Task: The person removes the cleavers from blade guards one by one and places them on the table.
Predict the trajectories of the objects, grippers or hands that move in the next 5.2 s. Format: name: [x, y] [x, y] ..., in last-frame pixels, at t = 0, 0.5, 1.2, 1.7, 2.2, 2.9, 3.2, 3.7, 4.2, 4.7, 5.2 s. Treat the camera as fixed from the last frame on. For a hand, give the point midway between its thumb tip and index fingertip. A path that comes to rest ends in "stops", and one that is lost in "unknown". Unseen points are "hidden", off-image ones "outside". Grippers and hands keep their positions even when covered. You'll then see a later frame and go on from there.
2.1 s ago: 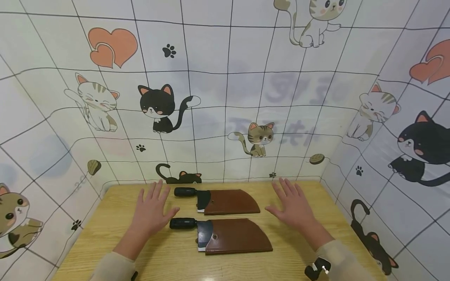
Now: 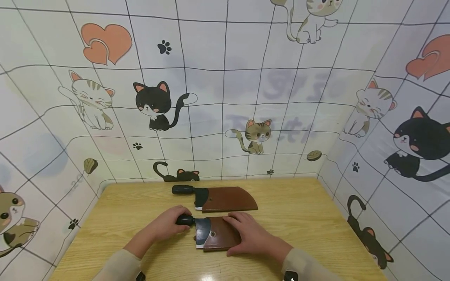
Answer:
brown leather blade guard: [233, 234] [232, 234] [234, 231] [236, 230] [238, 230] [239, 229] [240, 229] [244, 225] [246, 226] stops
right hand: [227, 235] [226, 233] [228, 231] [230, 231] [231, 230] [234, 230] [234, 230] [240, 225] [241, 225] stops

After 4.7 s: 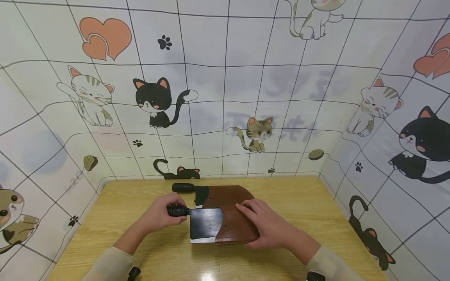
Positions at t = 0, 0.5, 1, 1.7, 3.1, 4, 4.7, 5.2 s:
black-handled steel cleaver: [202, 222] [202, 222] [201, 222] [199, 220] [197, 219] [195, 218] stops
brown leather blade guard: [248, 226] [250, 227] [251, 226] [252, 225] [256, 225] [257, 224] stops
left hand: [188, 215] [189, 215] [187, 215] [185, 213] [183, 211] [181, 210] stops
right hand: [243, 226] [244, 227] [245, 227] [247, 227] [251, 226] stops

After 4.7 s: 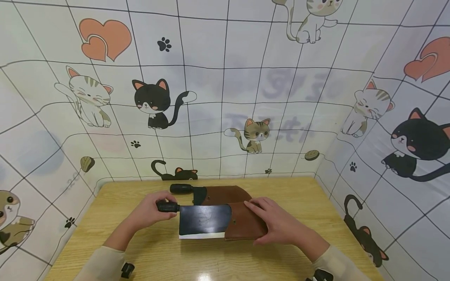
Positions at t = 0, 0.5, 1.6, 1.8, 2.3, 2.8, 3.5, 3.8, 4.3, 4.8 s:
black-handled steel cleaver: [192, 219] [191, 219] [190, 220] [189, 220] [189, 220] [187, 220] [185, 221] [183, 222] [180, 225] [181, 226]
brown leather blade guard: [257, 223] [257, 223] [260, 224] [262, 224] [262, 223] [263, 222] [265, 222] [268, 222] [269, 224] [268, 227]
left hand: [179, 211] [178, 211] [176, 212] [176, 211] [175, 212] [173, 211] [171, 213] [169, 213] [166, 215] [167, 218]
right hand: [251, 223] [252, 224] [255, 224] [256, 224] [257, 223] [258, 223] [263, 224] [265, 224] [266, 226] [265, 229]

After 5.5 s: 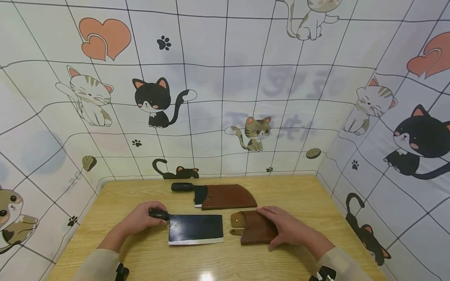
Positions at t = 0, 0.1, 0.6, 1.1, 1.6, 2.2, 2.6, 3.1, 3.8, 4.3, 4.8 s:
left hand: [169, 219] [169, 219] [169, 221] [170, 220] [171, 209] [181, 191] [187, 186] [192, 185] stops

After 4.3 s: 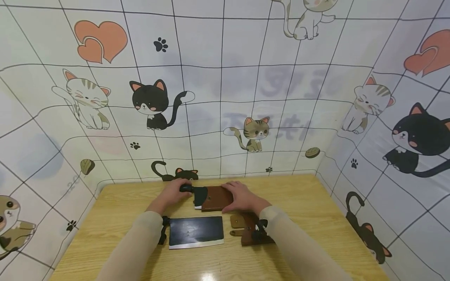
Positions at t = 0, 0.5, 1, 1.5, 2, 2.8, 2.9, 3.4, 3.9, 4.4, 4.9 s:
black-handled steel cleaver: [200, 195] [201, 194] [203, 194] [206, 199] [207, 201] [206, 202] stops
brown leather blade guard: [226, 197] [228, 196] [232, 197] [236, 200] [237, 203] stops
right hand: [224, 198] [225, 196] [229, 196] [234, 201] [235, 203] stops

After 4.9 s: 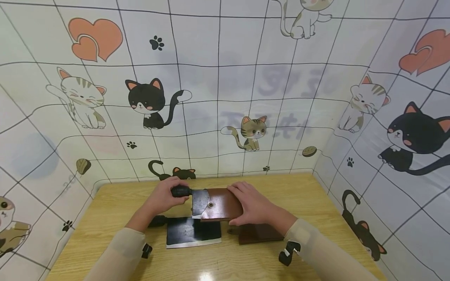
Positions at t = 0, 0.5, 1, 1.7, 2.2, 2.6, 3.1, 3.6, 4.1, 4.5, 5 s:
black-handled steel cleaver: [200, 201] [201, 201] [203, 202] [203, 200] [195, 198] [194, 199] [193, 201] [191, 201] [191, 200] [188, 200] [184, 199]
brown leather blade guard: [232, 204] [233, 204] [234, 205] [234, 203] [242, 200] [244, 201] [248, 202] [249, 202] [250, 201] [252, 200] [254, 198]
left hand: [191, 193] [192, 193] [192, 196] [190, 193] [181, 190] [181, 191] [179, 193] [178, 193] [177, 192] [174, 192] [170, 192]
right hand: [230, 205] [232, 205] [232, 206] [232, 203] [239, 200] [241, 201] [243, 202] [245, 202] [246, 203] [249, 201] [252, 199]

